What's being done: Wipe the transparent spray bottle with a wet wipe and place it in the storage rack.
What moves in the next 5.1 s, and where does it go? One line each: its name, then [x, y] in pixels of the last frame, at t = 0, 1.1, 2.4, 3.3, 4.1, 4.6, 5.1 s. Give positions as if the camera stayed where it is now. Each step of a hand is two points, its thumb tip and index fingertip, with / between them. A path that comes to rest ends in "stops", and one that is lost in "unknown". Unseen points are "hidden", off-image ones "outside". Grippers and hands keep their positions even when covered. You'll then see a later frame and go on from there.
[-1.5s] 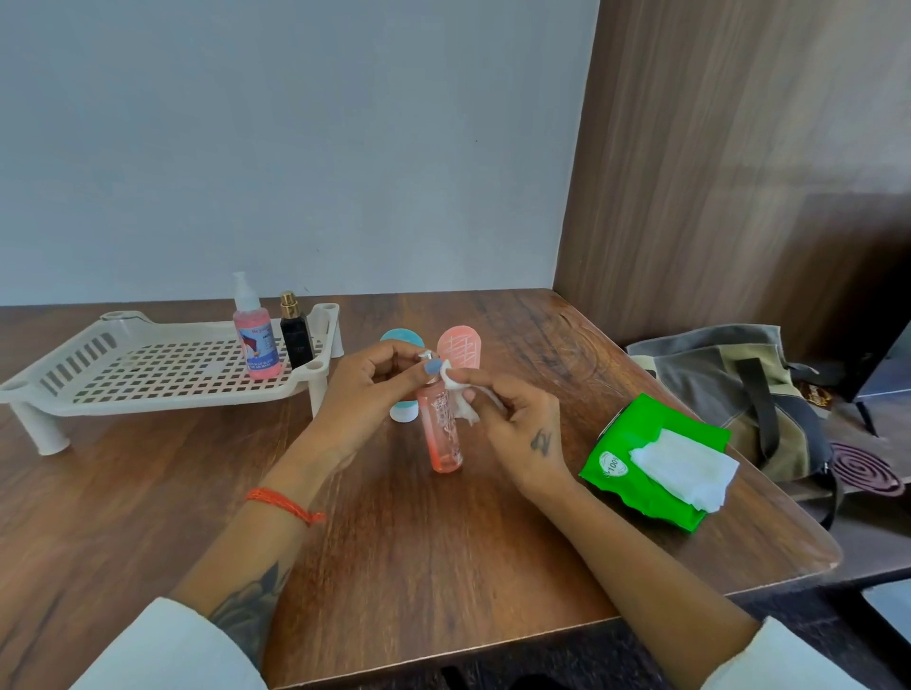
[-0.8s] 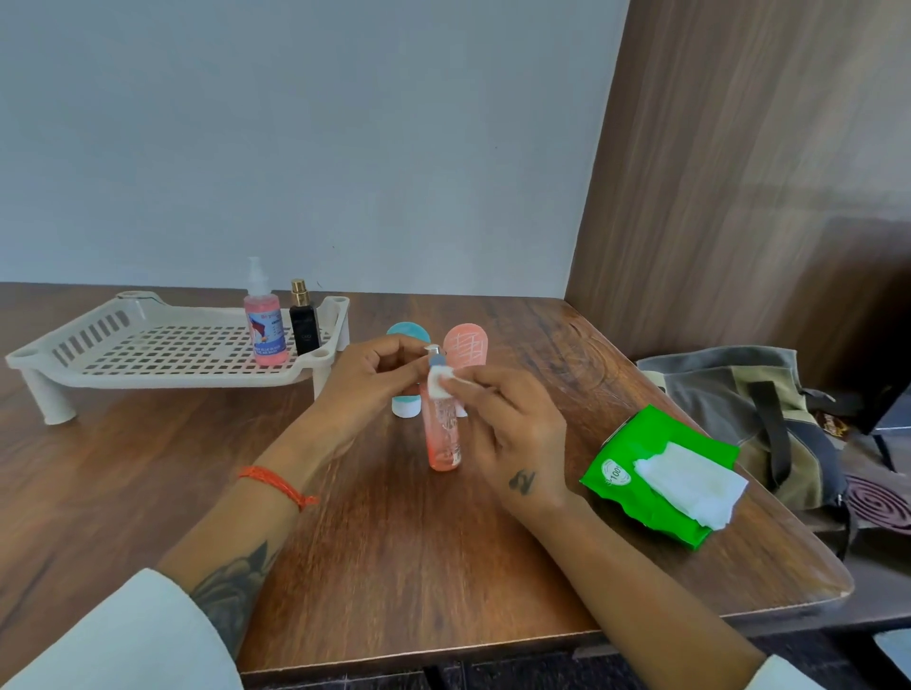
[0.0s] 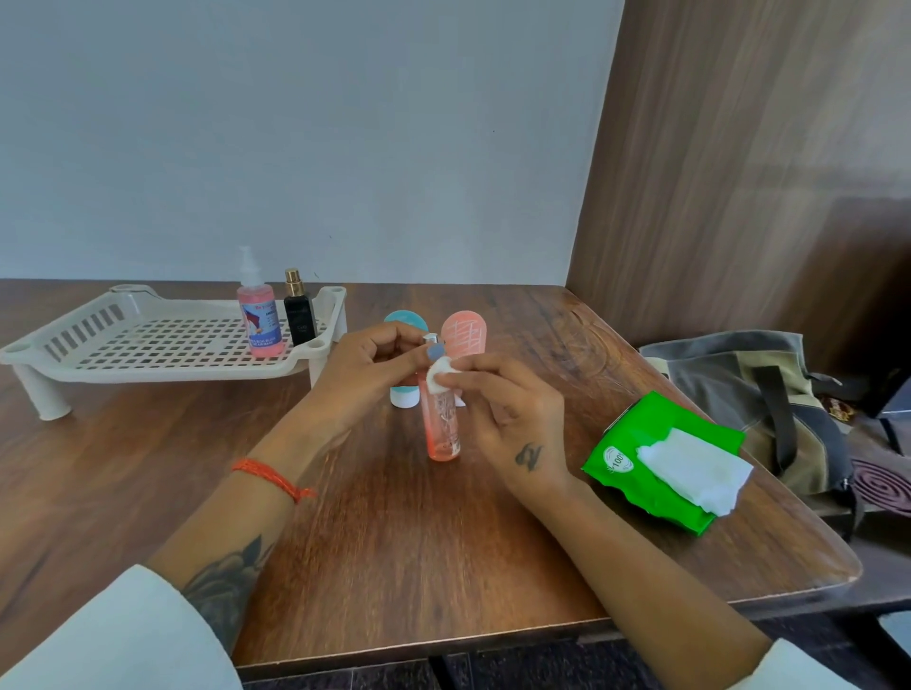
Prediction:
folded white wet wipe: [440, 376] [436, 379] [434, 387] [436, 378] [443, 398] [434, 427] [428, 419]
right hand: [464, 378]/[450, 364] [461, 387]/[443, 369] [458, 398]/[439, 381] [457, 393]/[446, 375] [466, 398]/[450, 395] [454, 421]/[433, 419] [451, 418]/[432, 415]

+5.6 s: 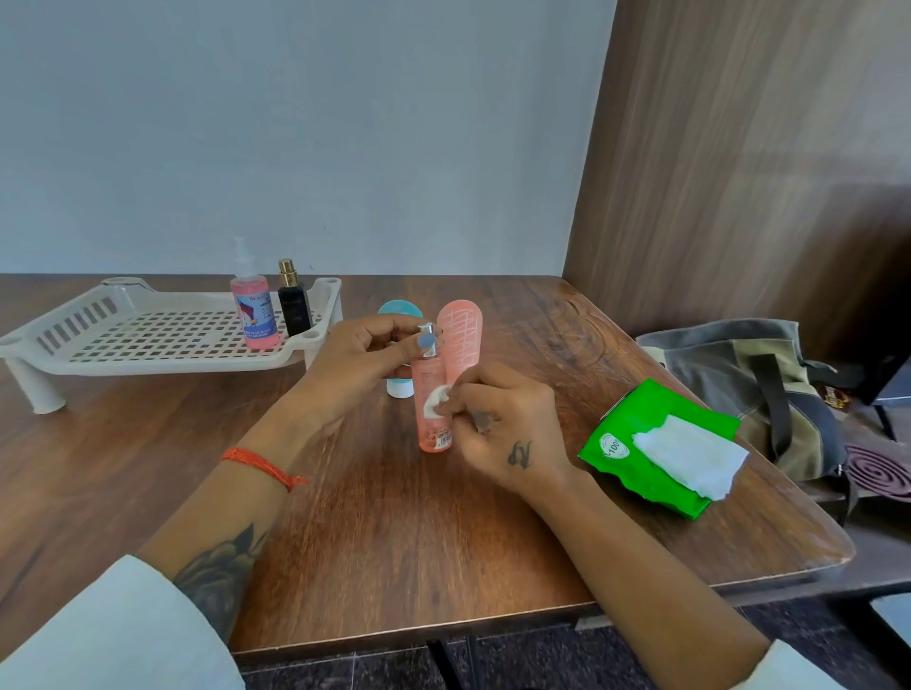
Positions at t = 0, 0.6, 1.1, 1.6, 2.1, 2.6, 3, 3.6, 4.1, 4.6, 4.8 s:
folded white wet wipe: [437, 403] [435, 369] [433, 409] [428, 409] [434, 402] [447, 363] [452, 361] [437, 373] [436, 375] [447, 427] [452, 382]
right hand: [456, 397]/[441, 398] [454, 383]/[443, 370] [452, 403]/[436, 403] [444, 408]/[431, 406] [453, 403]/[439, 406] [463, 380]/[448, 356] [468, 373]/[456, 355] [464, 385]/[445, 367] [461, 391]/[439, 370] [457, 438]/[444, 433] [474, 387]/[456, 391]

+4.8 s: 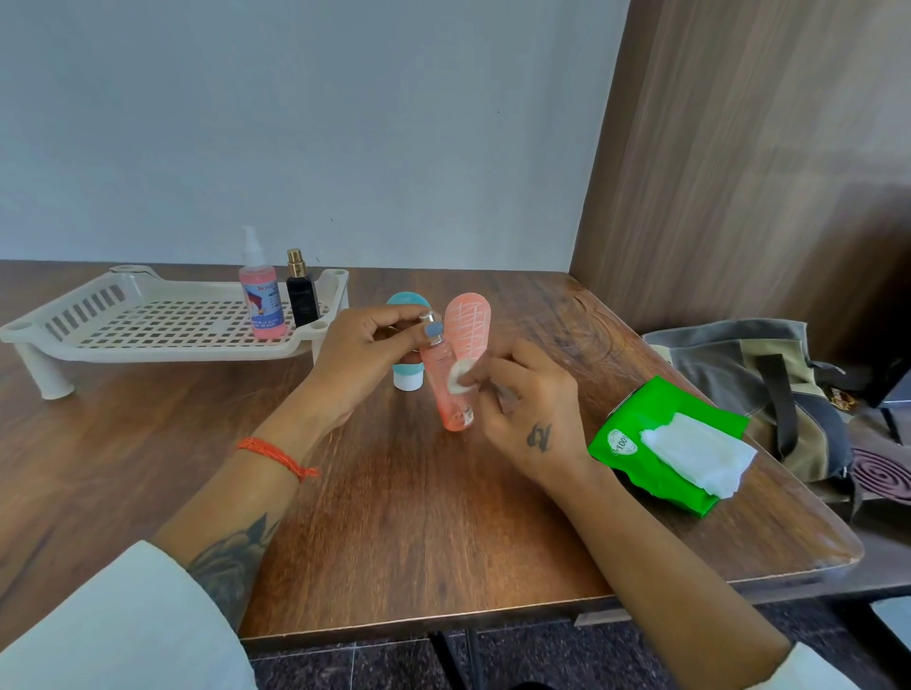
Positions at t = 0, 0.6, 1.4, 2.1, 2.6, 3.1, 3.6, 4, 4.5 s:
folded white wet wipe: [460, 376] [460, 366] [457, 407] [464, 407] [460, 369] [478, 348] [457, 361] [483, 343] [492, 341]
left hand: [431, 326]/[431, 306] [434, 327]/[445, 307] [453, 348]/[458, 315] [447, 347]/[456, 313] [455, 351]/[466, 300] [464, 396]/[462, 311] [470, 397]/[469, 314] [463, 399]/[465, 315] [458, 400]/[466, 314]
right hand: [483, 381]/[464, 384] [486, 382]/[468, 374] [477, 412]/[457, 413] [479, 404]/[463, 403] [471, 374]/[461, 361] [501, 356]/[485, 348] [488, 366]/[465, 354] [511, 343]/[493, 335] [516, 337]/[495, 328]

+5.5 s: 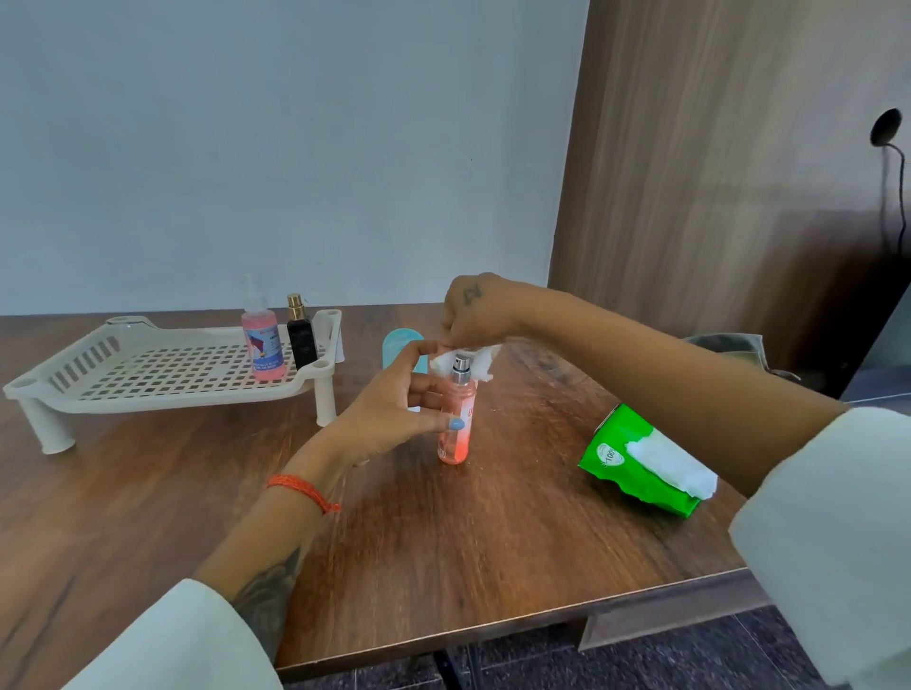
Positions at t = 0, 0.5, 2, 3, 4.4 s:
transparent orange-tinted spray bottle: [458, 410] [455, 409] [456, 409] [457, 387] [440, 373]
folded white wet wipe: [477, 360] [468, 334] [456, 377] [468, 404] [488, 440]
left hand: [460, 424]/[451, 361] [460, 423]/[455, 358] [457, 422]/[457, 363] [457, 395]/[453, 346] [436, 376]/[435, 315]
right hand: [448, 337]/[462, 329] [483, 325]/[455, 314] [471, 383]/[457, 369] [481, 407]/[468, 397] [436, 322]/[430, 280]

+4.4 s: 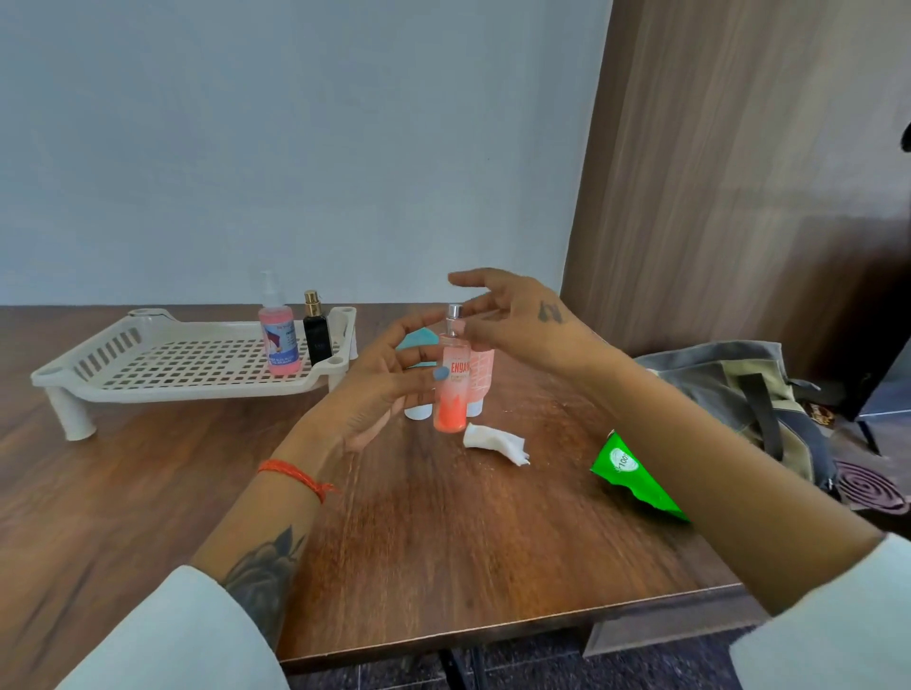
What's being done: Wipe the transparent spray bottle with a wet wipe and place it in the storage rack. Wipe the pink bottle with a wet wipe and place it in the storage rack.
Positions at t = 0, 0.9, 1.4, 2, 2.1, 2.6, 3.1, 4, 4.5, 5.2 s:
transparent orange-tinted spray bottle: [454, 373] [306, 303] [209, 281] [230, 328] stops
folded white wet wipe: [497, 442] [497, 442] [497, 442] [497, 442] [497, 442] [497, 442] [497, 442] [497, 442] [497, 442] [487, 354]
pink squeeze bottle with white cap: [480, 373] [480, 373] [480, 373] [480, 373] [480, 373] [480, 373] [480, 373] [474, 367] [456, 412] [455, 412]
left hand: [450, 375]/[450, 315] [234, 258]/[243, 251] [151, 266]/[180, 278] [164, 282]/[199, 299] [164, 282]/[200, 299] [164, 266]/[173, 268] [393, 299]/[372, 247] [448, 386]/[430, 337] [471, 453]/[459, 350] [476, 453]/[460, 346]
right hand: [452, 321]/[446, 279] [321, 257]/[307, 242] [209, 238]/[206, 222] [220, 289]/[219, 276] [220, 290]/[219, 277] [214, 262]/[229, 242] [390, 268]/[404, 231] [470, 367]/[491, 333] [457, 406]/[470, 374] [499, 359]/[491, 335]

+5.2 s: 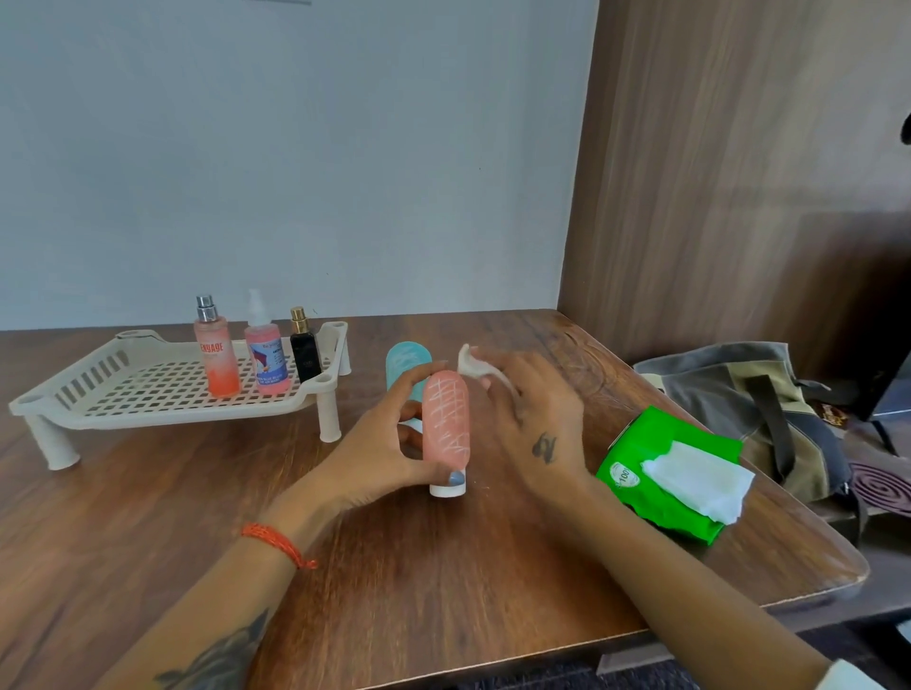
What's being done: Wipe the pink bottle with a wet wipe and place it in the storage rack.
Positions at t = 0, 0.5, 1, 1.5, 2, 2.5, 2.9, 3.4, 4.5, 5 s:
folded white wet wipe: [480, 367] [448, 384] [430, 406] [443, 398] [479, 391] [469, 407] [435, 453] [483, 427] [433, 446] [432, 399]
right hand: [491, 373]/[481, 348] [471, 401]/[453, 366] [445, 422]/[432, 392] [468, 411]/[452, 383] [490, 395]/[484, 374] [481, 415]/[470, 399] [460, 458]/[448, 451] [485, 423]/[483, 417] [453, 447]/[432, 435] [455, 423]/[434, 391]

